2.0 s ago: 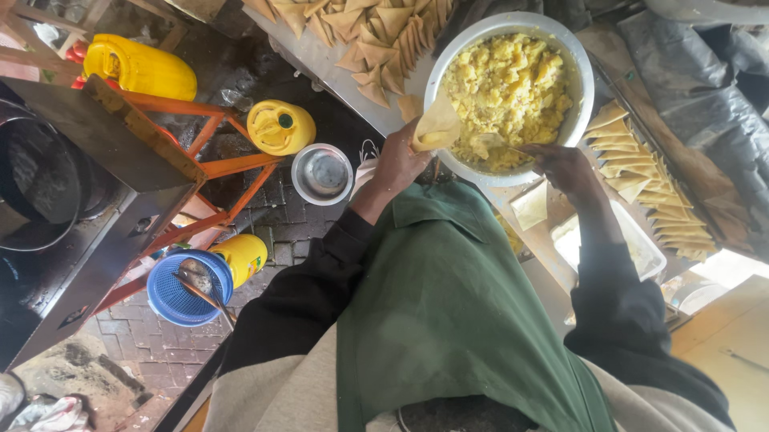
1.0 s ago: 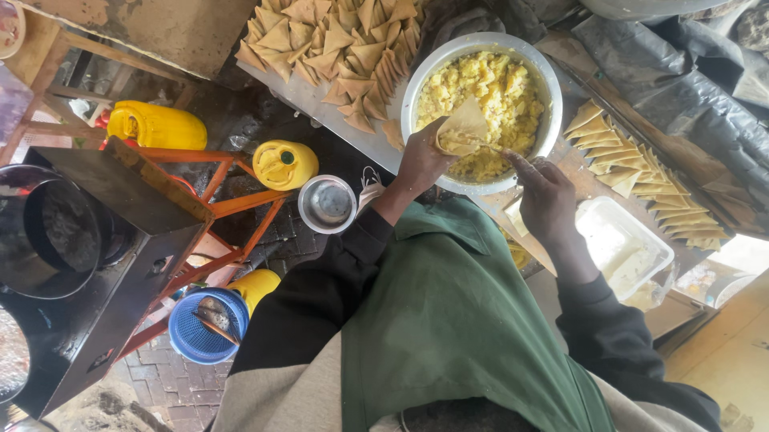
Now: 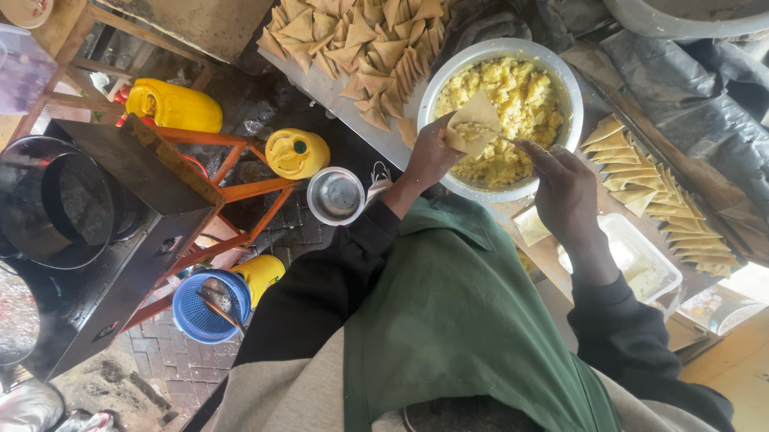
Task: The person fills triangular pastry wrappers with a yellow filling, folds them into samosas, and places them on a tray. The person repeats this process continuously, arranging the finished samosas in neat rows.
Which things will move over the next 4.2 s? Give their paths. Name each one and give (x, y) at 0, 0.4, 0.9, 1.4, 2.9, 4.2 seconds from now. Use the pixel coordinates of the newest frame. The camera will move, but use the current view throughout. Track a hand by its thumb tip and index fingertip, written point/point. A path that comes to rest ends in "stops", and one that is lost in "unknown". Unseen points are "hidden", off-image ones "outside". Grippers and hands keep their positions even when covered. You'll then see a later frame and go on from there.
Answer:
triangular samosa pastry wrapper: (473, 125) (440, 87) (411, 116) (434, 135) (469, 95) (481, 154)
metal spoon: (499, 136) (527, 137) (475, 162) (516, 166) hidden hidden
left hand: (469, 149)/(469, 118) (453, 121)/(450, 88) (421, 145)/(413, 116) (435, 156)/(435, 127) (474, 139)/(476, 98) (477, 152)/(486, 142)
right hand: (546, 169)/(521, 143) (576, 171)/(553, 146) (486, 170)/(475, 164) (546, 185)/(534, 170) (467, 131)/(461, 103) (466, 124)/(458, 99)

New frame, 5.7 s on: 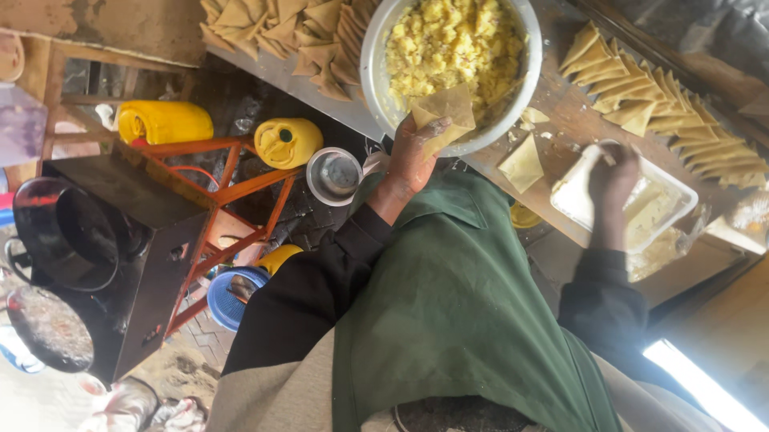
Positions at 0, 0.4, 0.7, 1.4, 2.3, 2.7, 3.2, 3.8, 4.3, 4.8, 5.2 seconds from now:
triangular samosa pastry wrapper: (443, 115) (426, 113) (429, 109) (452, 85) (406, 97) (393, 96) (393, 95) (404, 103) (406, 100) (427, 96) (443, 107)
left hand: (446, 123)/(445, 104) (428, 117)/(426, 98) (426, 118)/(429, 91) (432, 101)/(441, 82) (398, 106)/(406, 86) (385, 103)/(393, 82) (393, 108)/(402, 86) (398, 117)/(404, 90) (413, 120)/(418, 85) (430, 122)/(427, 60) (429, 102)/(442, 83)
right hand: (600, 159)/(600, 147) (611, 197)/(615, 194) (629, 176)/(620, 160) (479, 132)/(466, 80) (450, 105)/(425, 51) (446, 115)/(417, 65) (441, 112)/(412, 66) (432, 106)/(410, 59) (400, 108)/(398, 90) (423, 91)/(421, 55) (459, 81)/(465, 35)

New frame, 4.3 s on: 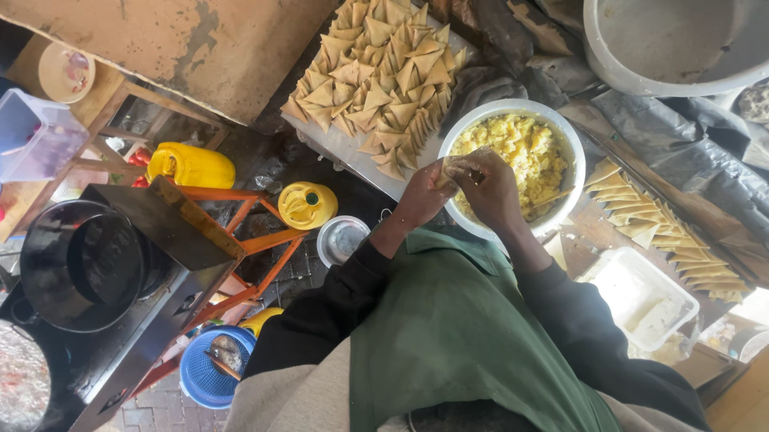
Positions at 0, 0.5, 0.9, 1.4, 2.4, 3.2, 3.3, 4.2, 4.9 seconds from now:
triangular samosa pastry wrapper: (457, 170) (473, 171) (486, 181) (491, 193) (485, 179) (479, 179) (476, 182) (476, 195) (555, 201)
left hand: (457, 187)/(466, 161) (470, 192)/(473, 145) (472, 176)/(483, 164) (481, 179)/(494, 170) (475, 182)/(485, 166) (488, 196)/(485, 156) (490, 200)/(484, 157) (491, 213)/(480, 164) (540, 239)/(552, 183)
right hand: (453, 175)/(454, 161) (475, 165)/(478, 139) (507, 162)/(514, 130) (503, 172)/(493, 142) (494, 190)/(504, 152) (505, 195)/(521, 170) (508, 196)/(521, 171) (515, 201)/(522, 185) (537, 227)/(555, 197)

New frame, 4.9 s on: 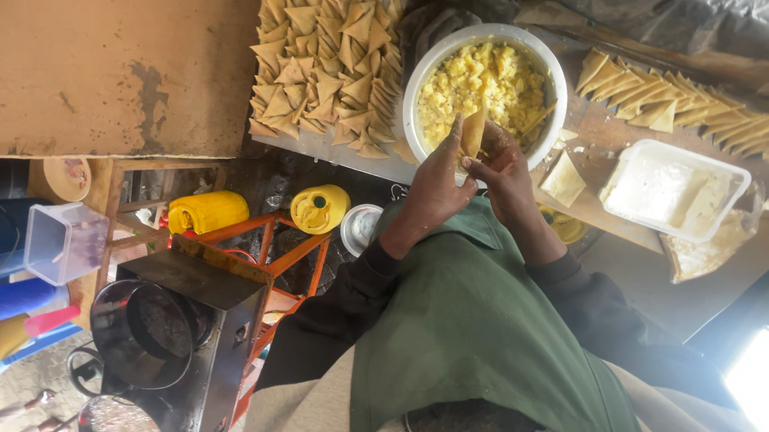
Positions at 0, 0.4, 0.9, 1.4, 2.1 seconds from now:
triangular samosa pastry wrapper: (473, 130) (490, 154) (470, 159) (489, 159) (515, 153)
left hand: (475, 175)/(458, 115) (477, 157)/(477, 139) (470, 156)/(472, 150) (493, 168)/(488, 148) (518, 169)/(511, 146)
right hand: (467, 164)/(477, 123) (489, 176)/(496, 134) (509, 170)/(514, 137) (637, 175)/(643, 161) (644, 178)/(629, 160)

